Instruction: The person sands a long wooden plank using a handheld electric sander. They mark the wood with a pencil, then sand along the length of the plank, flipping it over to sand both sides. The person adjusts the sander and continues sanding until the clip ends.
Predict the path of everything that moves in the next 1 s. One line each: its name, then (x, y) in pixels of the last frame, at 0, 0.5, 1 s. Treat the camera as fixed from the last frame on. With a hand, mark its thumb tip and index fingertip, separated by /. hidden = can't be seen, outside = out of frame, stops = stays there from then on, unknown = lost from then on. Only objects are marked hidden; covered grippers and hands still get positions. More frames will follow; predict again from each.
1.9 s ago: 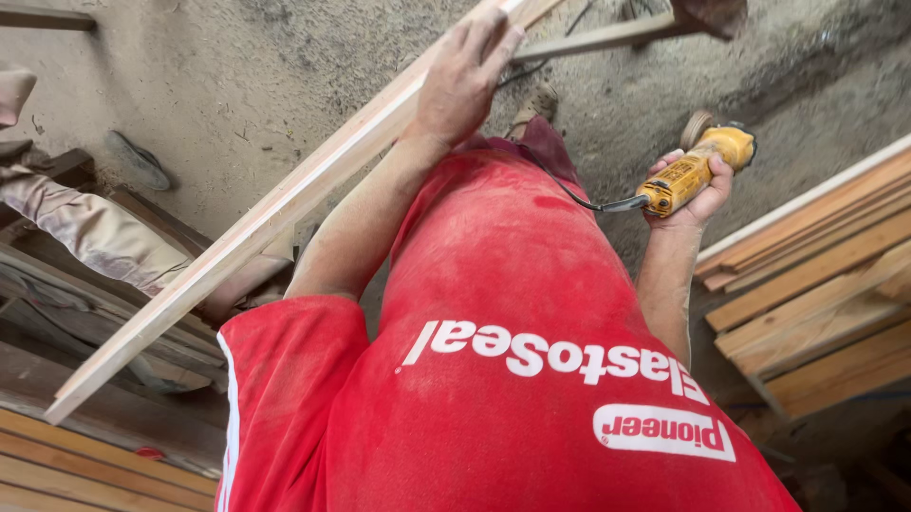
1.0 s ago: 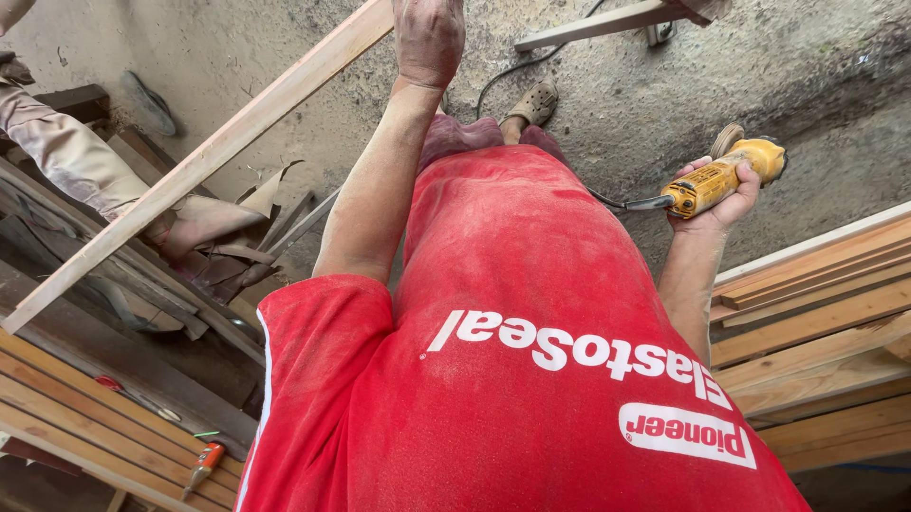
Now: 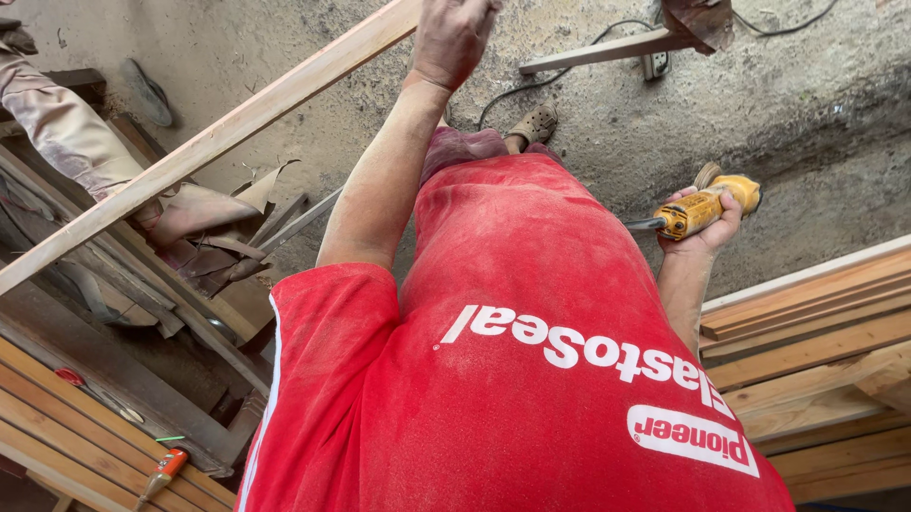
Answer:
long wooden plank: (263, 108) (285, 98) (285, 98)
yellow electric sander: (706, 205) (703, 205) (697, 222)
left hand: (501, 11)/(489, 9) (542, 53)/(528, 55) (567, 53)/(555, 57)
right hand: (731, 192)/(705, 182) (725, 193)/(701, 183) (718, 212)/(696, 200)

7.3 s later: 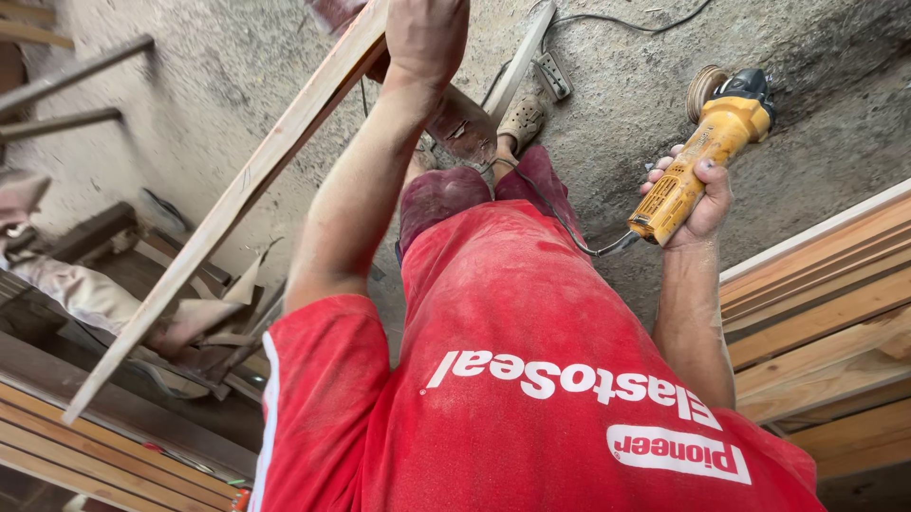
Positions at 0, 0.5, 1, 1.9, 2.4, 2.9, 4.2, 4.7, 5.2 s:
long wooden plank: (270, 156) (289, 141) (294, 134) (340, 91) outside outside (344, 73) (389, 123) (393, 119)
yellow electric sander: (705, 154) (706, 175) (699, 168) (725, 194) outside outside (800, 50) (767, 115) (733, 120)
left hand: outside/(452, 4) outside outside outside unknown
right hand: (704, 166)/(679, 149) (706, 185)/(682, 168) (699, 177)/(677, 160) (734, 193)/(706, 181) outside/(895, 51) outside (797, 3)/(745, 46) (747, 75)/(706, 77) (729, 98)/(694, 107)

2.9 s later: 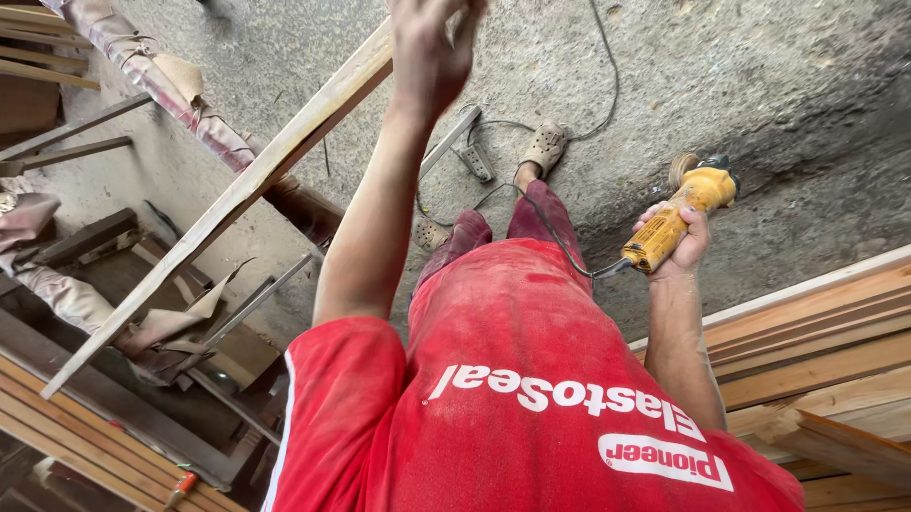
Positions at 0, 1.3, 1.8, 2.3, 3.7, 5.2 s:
long wooden plank: (285, 149) (242, 191) (284, 219) (289, 215) (249, 240) (298, 177)
yellow electric sander: (680, 213) (496, 247) (455, 292) (445, 287) (458, 191) (592, 247)
left hand: (486, 21)/(480, 16) (143, 247)/(174, 268) (235, 264)/(243, 251) (239, 263)/(265, 245) (448, 279)/(465, 273) (342, 141)/(346, 118)
right hand: (685, 211)/(665, 203) (487, 221)/(475, 233) (438, 267)/(435, 255) (434, 277)/(437, 269) (436, 227)/(448, 193) (587, 245)/(585, 240)

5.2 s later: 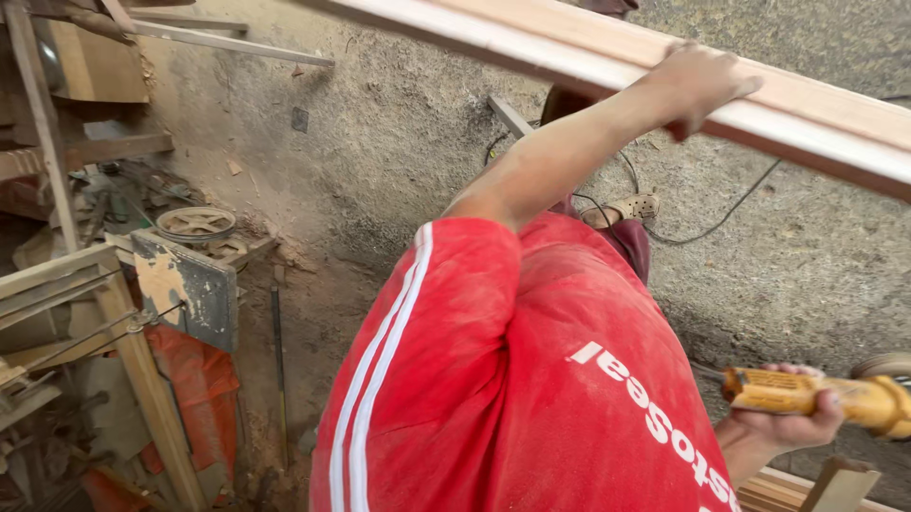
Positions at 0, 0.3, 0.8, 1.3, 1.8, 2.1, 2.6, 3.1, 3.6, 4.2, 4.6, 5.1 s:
long wooden plank: (641, 78) (645, 5) (664, 30) (686, 58) (711, 90) (706, 141) outside stops
yellow electric sander: (826, 398) (768, 399) (746, 407) (778, 399) (823, 417) (869, 444) (907, 414) (780, 338) (488, 331) (248, 240) (109, 231) (103, 297)
left hand: (696, 96)/(728, 87) outside/(783, 5) unknown
right hand: (829, 395)/(814, 384) (771, 396)/(759, 381) (746, 405)/(733, 389) (743, 398)/(748, 378) (770, 400)/(768, 379) (818, 417)/(808, 395) (897, 391)/(872, 374) (792, 314)/(770, 293) (510, 311)/(504, 283) (288, 242)/(294, 216) (159, 242)/(167, 226) (149, 290)/(161, 271)

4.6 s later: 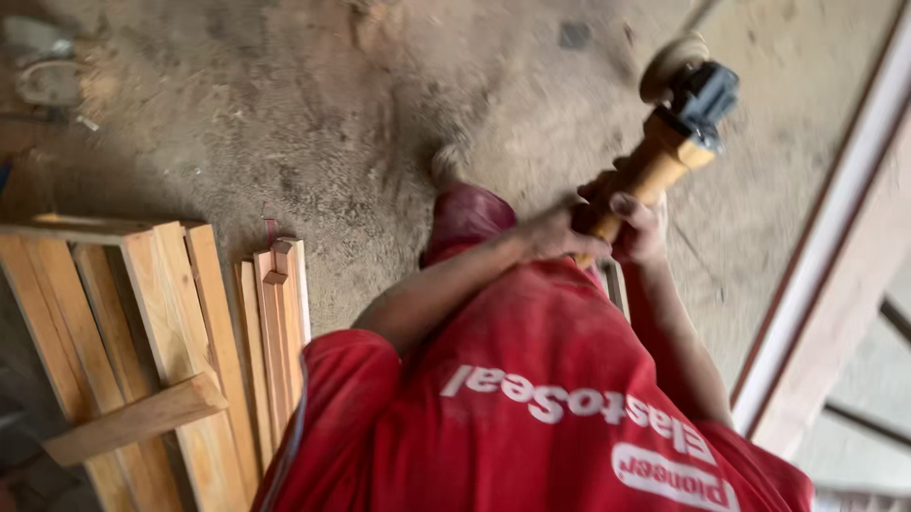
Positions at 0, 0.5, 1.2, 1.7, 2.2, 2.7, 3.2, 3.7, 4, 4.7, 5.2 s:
long wooden plank: (840, 263) (840, 263) (840, 263) (840, 263) (840, 263) (840, 263) (840, 263) (840, 263) (840, 263) outside outside
yellow electric sander: (655, 159) outside outside outside stops
green pencil: hidden hidden hidden hidden hidden hidden outside outside (759, 288) (758, 430) (858, 392)
left hand: (603, 247)/(612, 222) outside outside outside outside outside outside outside (800, 134)/(838, 162) outside outside
right hand: (619, 204)/(611, 161) (434, 5)/outside (517, 168)/(530, 173) (623, 74)/(645, 59) (876, 59)/outside (849, 62)/outside (850, 47)/outside outside (774, 269)/(766, 256) (770, 410)/(775, 402) (877, 384)/(881, 374)

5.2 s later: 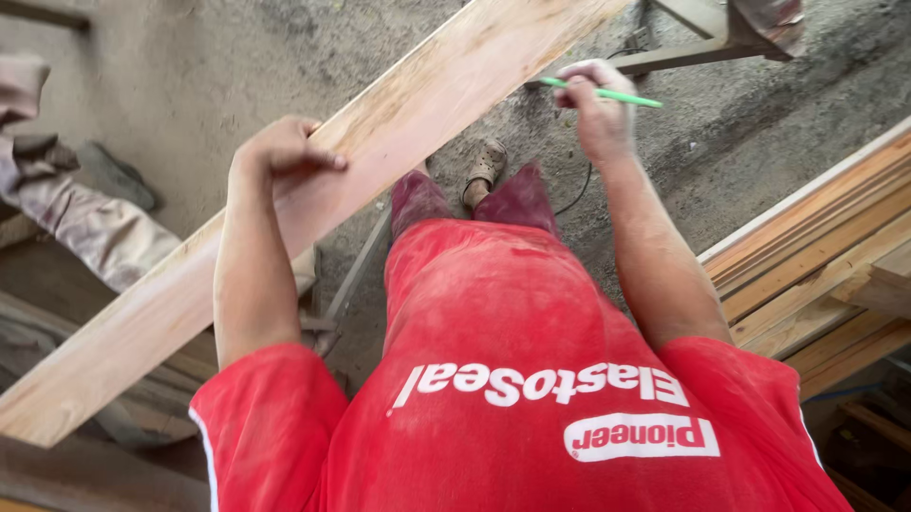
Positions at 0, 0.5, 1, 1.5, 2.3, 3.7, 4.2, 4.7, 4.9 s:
long wooden plank: (356, 156) (345, 173) (350, 164) (345, 159) (367, 152) (249, 334) stops
green pencil: (601, 92) (547, 59) (588, 66) (617, 24) (645, 206) (357, 397) outside hidden hidden
left hand: (342, 162)/(338, 141) (343, 171)/(328, 130) (347, 166)/(331, 115) (344, 160)/(331, 107) (365, 193)/(339, 167) (367, 405)/(365, 391) outside/(275, 510) (297, 487)/(299, 480) (361, 437)/(363, 431)
right hand: (576, 73)/(562, 75) (528, 46)/(517, 55) (550, 41)/(540, 50) (573, 10)/(560, 19) (621, 199)/(612, 190) (352, 421)/(327, 396) (347, 425)/(337, 411) (350, 393)/(347, 382) (358, 375)/(356, 366)

